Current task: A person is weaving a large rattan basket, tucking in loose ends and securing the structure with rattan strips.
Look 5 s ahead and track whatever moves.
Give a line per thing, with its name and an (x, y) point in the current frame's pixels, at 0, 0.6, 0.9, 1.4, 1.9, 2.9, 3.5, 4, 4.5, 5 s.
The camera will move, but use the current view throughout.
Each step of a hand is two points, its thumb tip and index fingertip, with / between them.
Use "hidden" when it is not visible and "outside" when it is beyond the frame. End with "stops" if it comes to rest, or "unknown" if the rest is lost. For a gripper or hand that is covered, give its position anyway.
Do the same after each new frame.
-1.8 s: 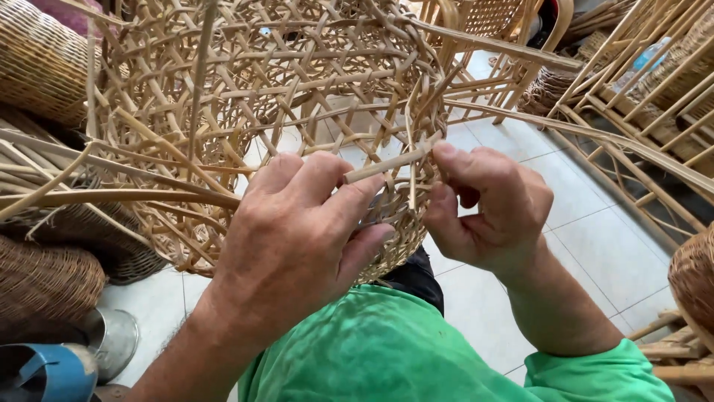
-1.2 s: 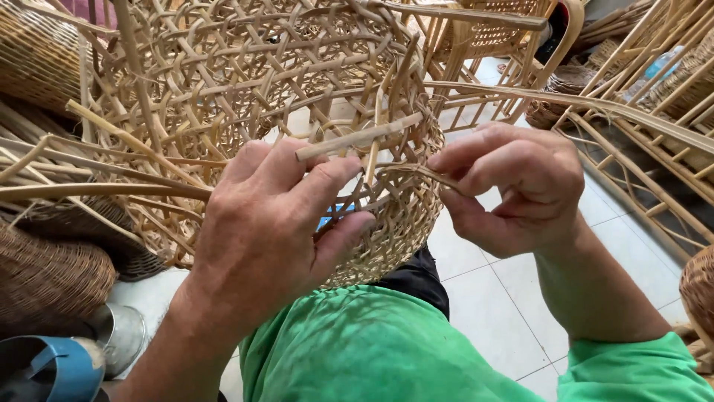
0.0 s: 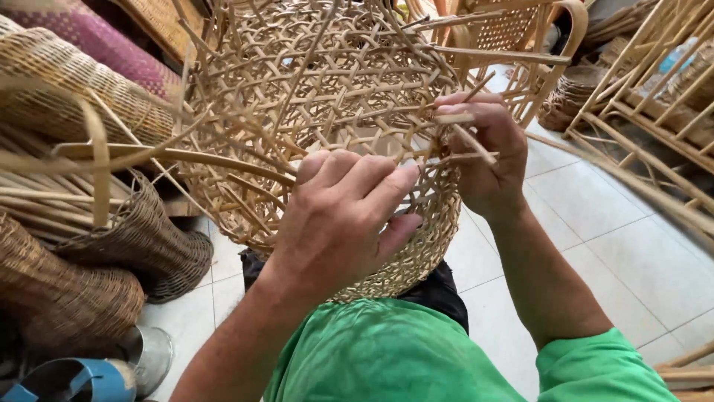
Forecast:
large open-weave rattan basket: (324, 140) (377, 131) (360, 137) (341, 130) (326, 134) (319, 161) (316, 159) (315, 174) (316, 180) (306, 167)
left hand: (417, 216)/(411, 165) (409, 207)/(415, 166) (377, 217)/(384, 153) (412, 209)/(423, 192) (404, 226)/(415, 199) (335, 287)/(308, 252) (344, 267)/(309, 235) (288, 242)/(289, 222) (270, 263)/(280, 252) (268, 269)/(278, 265)
right hand: (458, 131)/(451, 116) (503, 157)/(483, 146) (458, 151)/(448, 143) (460, 172)/(440, 162) (448, 189)/(436, 177) (457, 189)/(452, 173) (451, 190)/(450, 174) (457, 178)/(458, 163) (477, 166)/(477, 153) (476, 185)/(469, 169)

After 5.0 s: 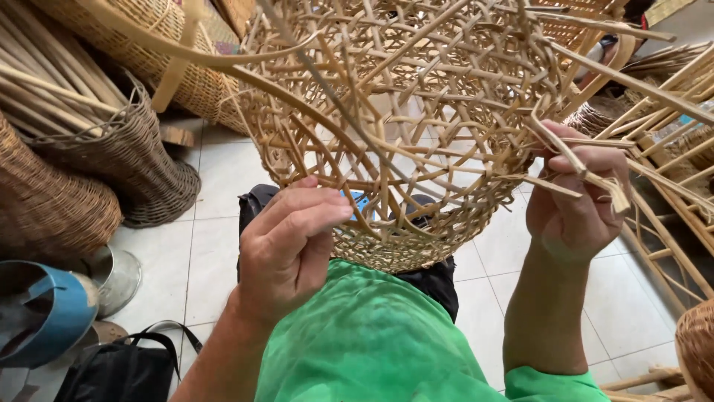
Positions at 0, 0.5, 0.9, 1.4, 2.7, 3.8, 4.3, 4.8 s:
large open-weave rattan basket: (396, 117) (395, 118) (401, 111) (409, 96) (455, 94) (446, 101) (442, 111) (432, 92)
left hand: (331, 218)/(347, 215) (333, 222)/(344, 223) (328, 225)/(340, 226) (325, 226)/(339, 230) (488, 210)/(513, 200) (464, 215)/(484, 180) (461, 209)/(475, 166) (471, 213)/(481, 171)
right hand: (566, 182)/(562, 163) (558, 187)/(561, 169) (570, 199)/(556, 171) (550, 194)/(544, 176) (541, 184)/(528, 158) (574, 237)/(584, 214) (650, 312)/(580, 312) (600, 257)/(573, 254)

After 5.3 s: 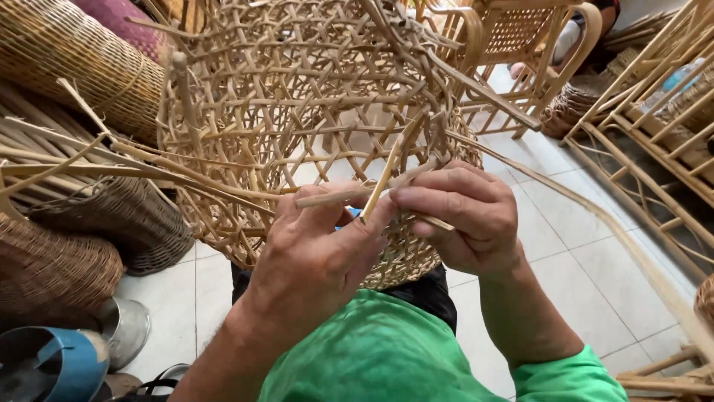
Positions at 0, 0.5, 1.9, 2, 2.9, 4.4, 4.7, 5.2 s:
large open-weave rattan basket: (312, 134) (307, 141) (334, 133) (335, 132) (312, 128) (285, 119) (287, 122) (311, 125)
left hand: (379, 234)/(395, 195) (384, 223)/(387, 193) (380, 210)/(371, 198) (382, 206)/(365, 201) (389, 226)/(360, 204) (379, 214)/(388, 184) (384, 217)/(383, 199) (392, 226)/(387, 213)
right hand: (420, 227)/(401, 199) (450, 203)/(417, 207) (417, 221)/(391, 210) (418, 224)/(394, 209) (418, 221)/(401, 207) (423, 228)/(408, 225) (402, 235)/(389, 231) (386, 237)/(355, 240)

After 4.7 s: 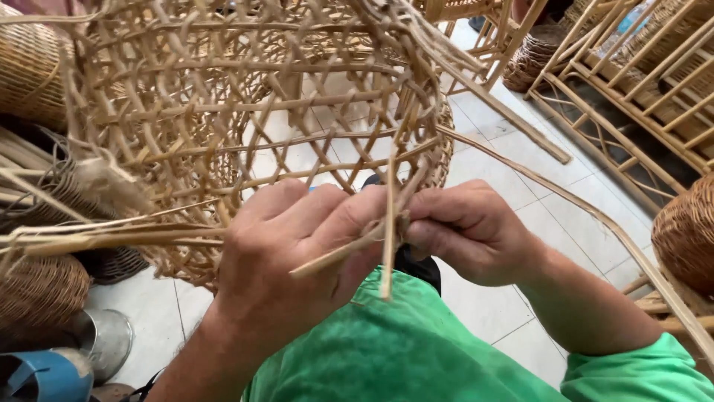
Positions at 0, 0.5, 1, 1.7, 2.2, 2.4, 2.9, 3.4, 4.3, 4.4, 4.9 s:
large open-weave rattan basket: (259, 117) (291, 120) (249, 133) (241, 132) (246, 133) (250, 133) (247, 136) (247, 138) (253, 142) stops
left hand: (391, 220)/(387, 199) (408, 236)/(397, 218) (398, 183)/(354, 219) (403, 219)/(391, 196) (386, 196)/(379, 174) (388, 199)/(377, 171) (382, 238)/(362, 200) (381, 239)/(372, 212) (384, 205)/(381, 179) (390, 212)/(383, 180) (387, 196)/(373, 159)
right hand: (410, 233)/(392, 228) (395, 240)/(356, 243) (406, 212)/(392, 232) (414, 213)/(399, 229) (409, 209)/(396, 234) (408, 216)/(404, 243) (385, 236)/(389, 250) (387, 263)/(377, 258) (409, 236)/(419, 194) (402, 233)/(417, 194) (411, 210)/(419, 179)

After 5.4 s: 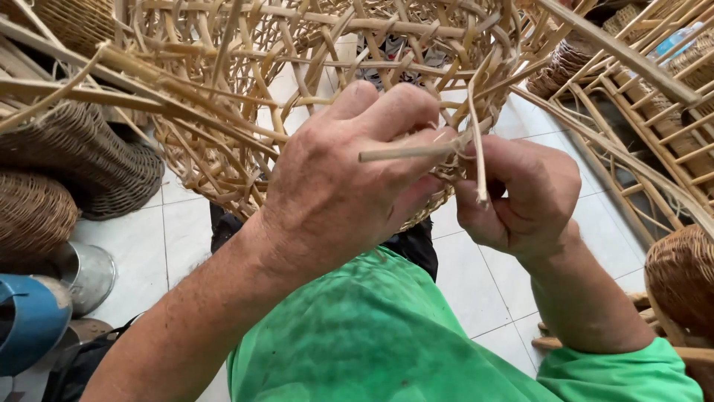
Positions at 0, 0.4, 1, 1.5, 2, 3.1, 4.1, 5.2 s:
large open-weave rattan basket: (318, 84) (317, 85) (312, 88) (308, 95) (309, 90) (308, 85) (312, 52) (306, 73)
left hand: (447, 159)/(445, 148) (430, 165)/(418, 128) (441, 171)/(417, 131) (443, 176)/(420, 132) (430, 158)/(419, 140) (471, 200)/(445, 134) (432, 220)/(430, 141) (473, 170)/(436, 143)
right hand: (465, 184)/(470, 143) (466, 174)/(466, 131) (449, 184)/(462, 117) (470, 176)/(444, 123) (473, 164)/(456, 128) (468, 196)/(461, 163) (455, 211)/(424, 219) (457, 176)/(427, 200)

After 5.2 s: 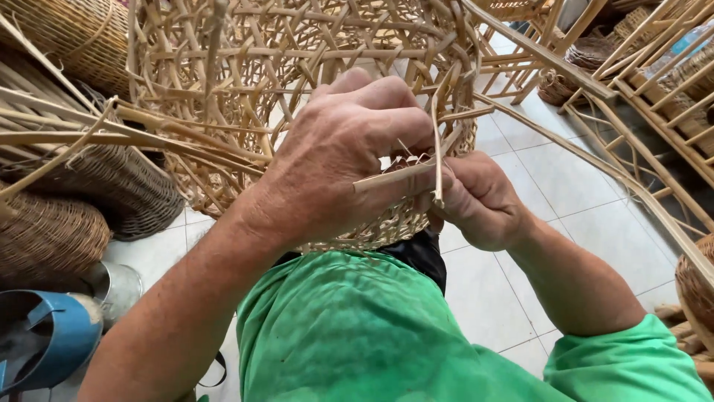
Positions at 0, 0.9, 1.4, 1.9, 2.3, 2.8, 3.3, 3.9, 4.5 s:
large open-weave rattan basket: (301, 100) (313, 91) (312, 96) (304, 95) (306, 96) (299, 99) (294, 98) (298, 106) (298, 112)
left hand: (455, 182)/(423, 157) (423, 179)/(413, 152) (414, 182)/(407, 166) (424, 188)/(415, 152) (435, 186)/(415, 150) (429, 191)/(414, 151) (437, 188)/(414, 151) (433, 184)/(412, 144) (427, 158)/(410, 156)
right hand: (445, 187)/(422, 211) (438, 194)/(410, 216) (429, 201)/(413, 194) (430, 205)/(436, 167) (426, 179)/(432, 102) (456, 145)/(427, 158) (432, 207)/(424, 154) (447, 193)/(441, 142) (438, 186)/(439, 146)

